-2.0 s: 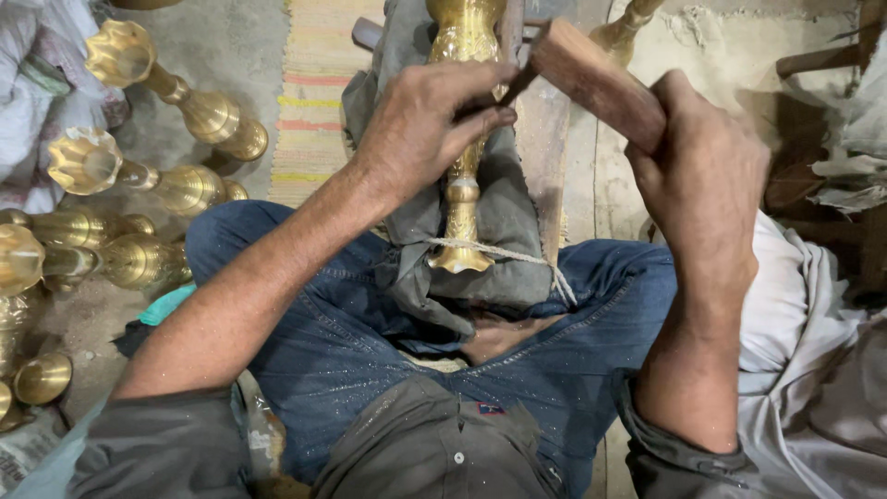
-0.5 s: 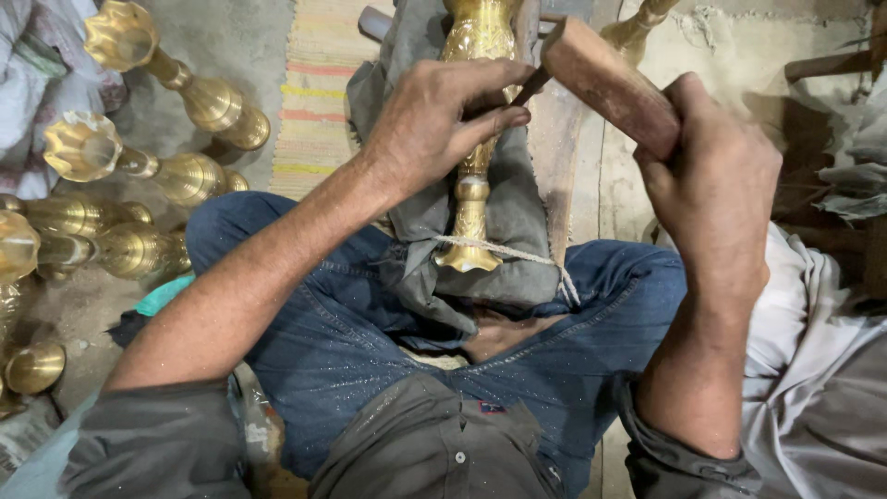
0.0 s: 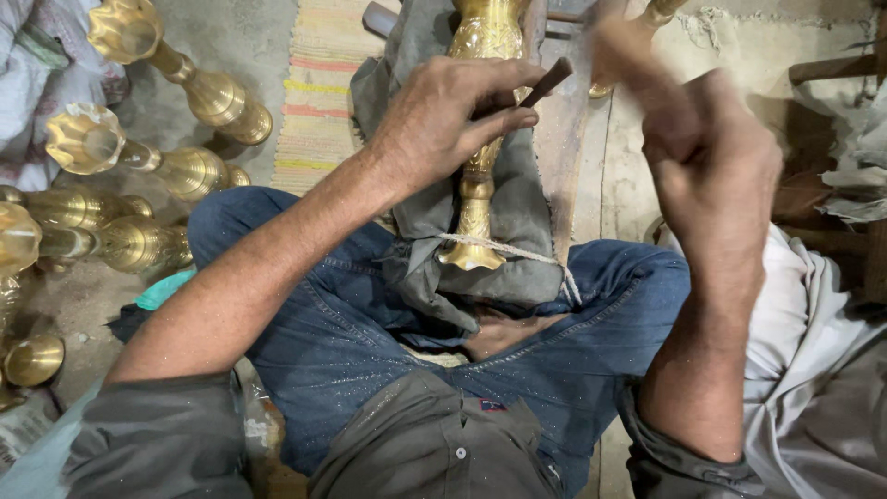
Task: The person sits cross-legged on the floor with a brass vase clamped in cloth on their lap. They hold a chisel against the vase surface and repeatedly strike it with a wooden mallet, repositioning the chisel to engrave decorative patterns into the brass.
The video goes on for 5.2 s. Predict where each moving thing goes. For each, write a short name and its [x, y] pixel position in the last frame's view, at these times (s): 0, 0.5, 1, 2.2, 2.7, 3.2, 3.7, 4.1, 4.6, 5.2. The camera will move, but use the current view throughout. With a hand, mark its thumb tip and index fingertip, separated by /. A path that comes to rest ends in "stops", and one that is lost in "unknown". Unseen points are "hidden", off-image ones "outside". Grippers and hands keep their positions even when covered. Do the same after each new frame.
wooden mallet: [663, 100] [708, 80] [689, 105] [645, 128] [668, 114] [697, 99] [706, 91] [664, 127] [695, 108] [712, 94]
metal chisel: [535, 94] [537, 100] [536, 103] [535, 111] [542, 108] [528, 105] [530, 108] [532, 117] [538, 116] [526, 113]
left hand: [531, 120]/[541, 78] [531, 128]/[544, 82] [534, 132]/[545, 85] [535, 137]/[547, 91] [537, 136]/[547, 88] [523, 136]/[535, 92] [522, 138]/[534, 97] [529, 142]/[543, 93] [529, 149]/[542, 106] [518, 148]/[531, 102]
right hand: [656, 119]/[681, 105] [647, 135]/[675, 102] [651, 141]/[681, 122] [645, 156]/[671, 137] [658, 150]/[689, 138] [655, 146]/[697, 123] [667, 141]/[707, 123] [676, 148]/[705, 137] [665, 152]/[695, 137] [670, 144]/[712, 132]

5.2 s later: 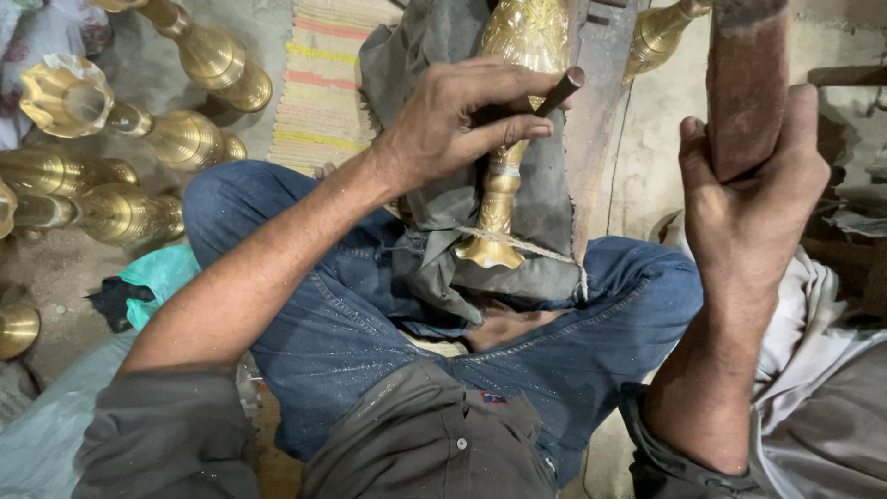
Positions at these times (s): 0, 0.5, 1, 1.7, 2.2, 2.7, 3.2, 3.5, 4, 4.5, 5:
wooden mallet: [747, 94] [684, 132] [682, 129] [652, 122] [661, 69] [679, 62] [698, 55] [650, 81] [655, 78] [671, 62] [662, 46]
metal chisel: [552, 100] [553, 113] [552, 110] [521, 89] stops
left hand: [539, 136]/[558, 89] [546, 144]/[560, 99] [540, 143]/[559, 90] [518, 120]/[521, 66] [520, 119]/[525, 65] [520, 120]/[523, 68] [518, 118]/[522, 68] [519, 118]/[520, 76] [519, 119]/[525, 72] [518, 119]/[519, 75] [519, 121]/[518, 72]
right hand: [695, 144]/[741, 134] [701, 151]/[724, 148] [695, 126]/[719, 137] [633, 149]/[666, 137] [655, 86]/[684, 78] [667, 106]/[692, 73] [679, 94]/[709, 45] [677, 91]/[692, 77] [681, 103]/[701, 66] [696, 88]/[706, 56] [685, 88]/[702, 47]

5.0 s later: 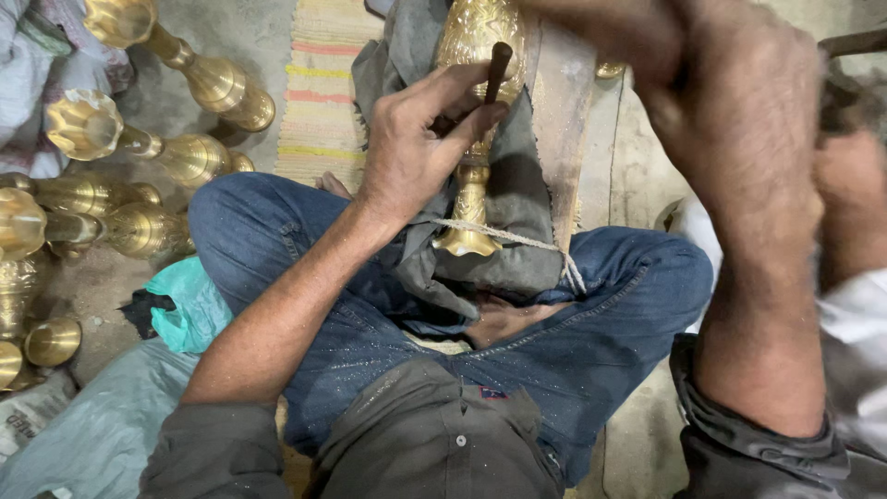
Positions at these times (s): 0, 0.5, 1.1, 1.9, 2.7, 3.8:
wooden mallet: [631, 30] [651, 30] [632, 52] [639, 29] [626, 31] outside
metal chisel: [493, 83] [494, 84] [493, 88] [492, 85] [487, 87] [441, 111]
left hand: [498, 117]/[492, 70] [493, 115]/[491, 67] [492, 117]/[491, 71] [494, 118]/[490, 69] [490, 120]/[487, 70] [462, 146]/[457, 107]
right hand: [659, 69]/[669, 26] [653, 73]/[671, 51] [669, 64]/[680, 49] [664, 70]/[668, 54] [661, 75]/[666, 40] outside

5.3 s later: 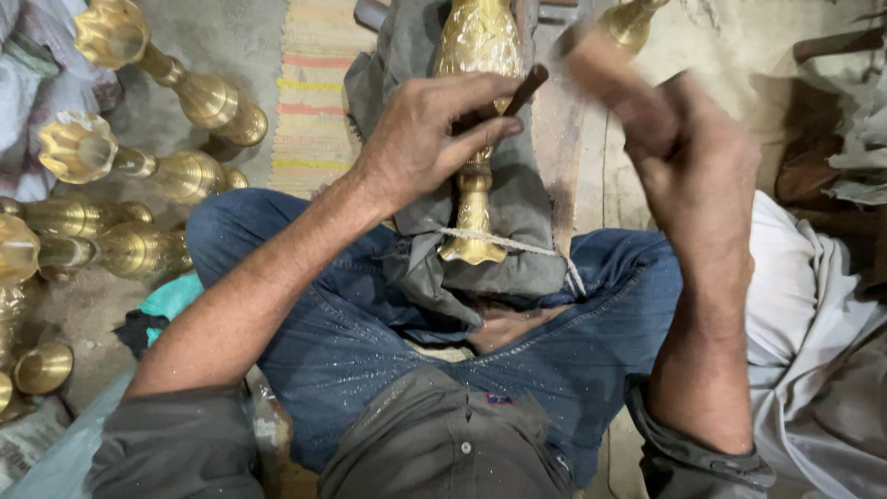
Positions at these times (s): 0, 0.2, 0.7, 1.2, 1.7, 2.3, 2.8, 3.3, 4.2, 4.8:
wooden mallet: [635, 105] [639, 109] [672, 83] [633, 112] [645, 93] [636, 101] [673, 62] [677, 65] [648, 86] [668, 50]
metal chisel: [518, 100] [517, 100] [519, 101] [516, 105] [515, 103] [514, 100] [513, 98] [511, 96] [505, 95] [495, 92]
left hand: [516, 133]/[523, 91] [514, 130]/[516, 89] [512, 134]/[519, 90] [516, 134]/[518, 89] [512, 135]/[514, 89] [513, 133]/[511, 89] [512, 132]/[515, 86] [507, 129]/[513, 80] [500, 129]/[503, 81] [498, 126]/[499, 77]
right hand: [629, 130]/[656, 108] [633, 134]/[665, 114] [625, 122]/[666, 102] [637, 151]/[665, 123] [641, 121]/[665, 102] [648, 127]/[671, 97] [660, 107]/[686, 85] [651, 110]/[684, 88] [672, 104]/[686, 86] [665, 89]/[688, 52]

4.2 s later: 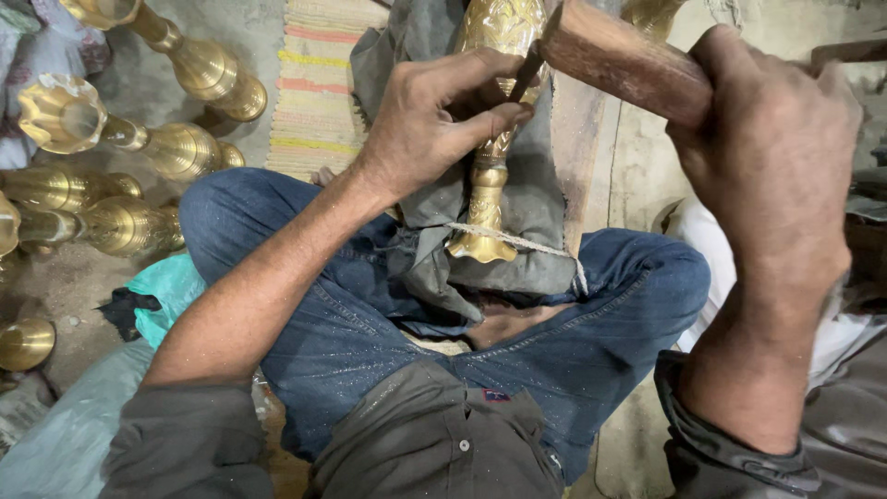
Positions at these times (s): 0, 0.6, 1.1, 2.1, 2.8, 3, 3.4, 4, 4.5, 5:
wooden mallet: [672, 83] [700, 46] [669, 54] [630, 18] [586, 14] [580, 6] [570, 26] [674, 55] [669, 72] [691, 56]
metal chisel: [523, 83] [513, 79] [505, 79] [442, 82] [370, 58] [448, 82] [499, 79] stops
engraved brass vase: [499, 91] [499, 91] [499, 91] [499, 91] [498, 82] [500, 75] [493, 72] [490, 82] stops
left hand: [514, 119]/[521, 68] [513, 115]/[518, 63] [507, 114]/[506, 61] [472, 94]/[469, 56] [401, 68]/[385, 45] [480, 99]/[465, 59] [513, 104]/[497, 57] [513, 102]/[507, 56] stops
right hand: [695, 103]/[713, 85] [691, 88]/[720, 50] [681, 57]/[707, 45] [638, 47]/[662, 1] [524, 70]/outside [521, 75]/outside [506, 79]/outside [672, 77]/[697, 18] [693, 85]/[713, 67] [683, 94]/[717, 47]

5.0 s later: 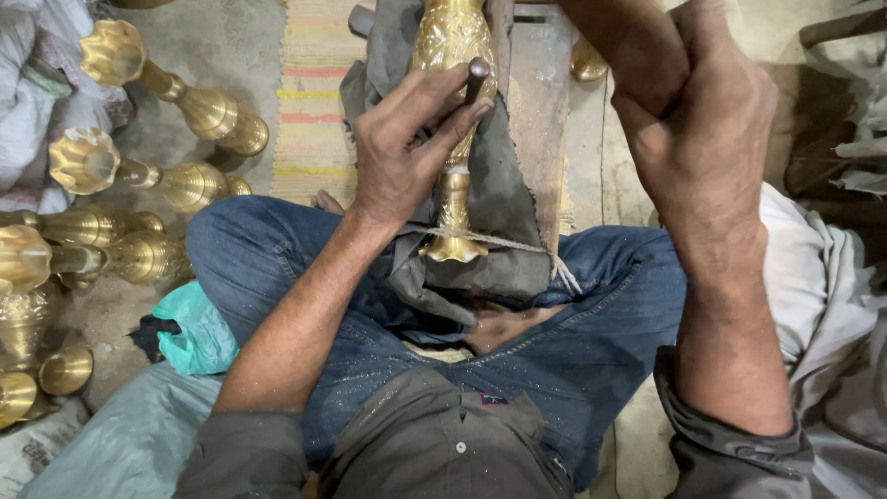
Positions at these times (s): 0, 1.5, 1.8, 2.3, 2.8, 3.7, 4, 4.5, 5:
wooden mallet: [640, 53] [624, 71] [629, 60] [644, 66] [619, 79] [653, 57] [615, 83] [614, 60] [641, 52]
right hand: [640, 88]/[661, 41] [645, 74]/[665, 50] [652, 93]/[672, 71] [631, 81]/[659, 55] [636, 99]/[652, 79] [621, 90]/[641, 95] [648, 98]/[656, 80] [628, 83]/[641, 71] [613, 93]/[654, 35]

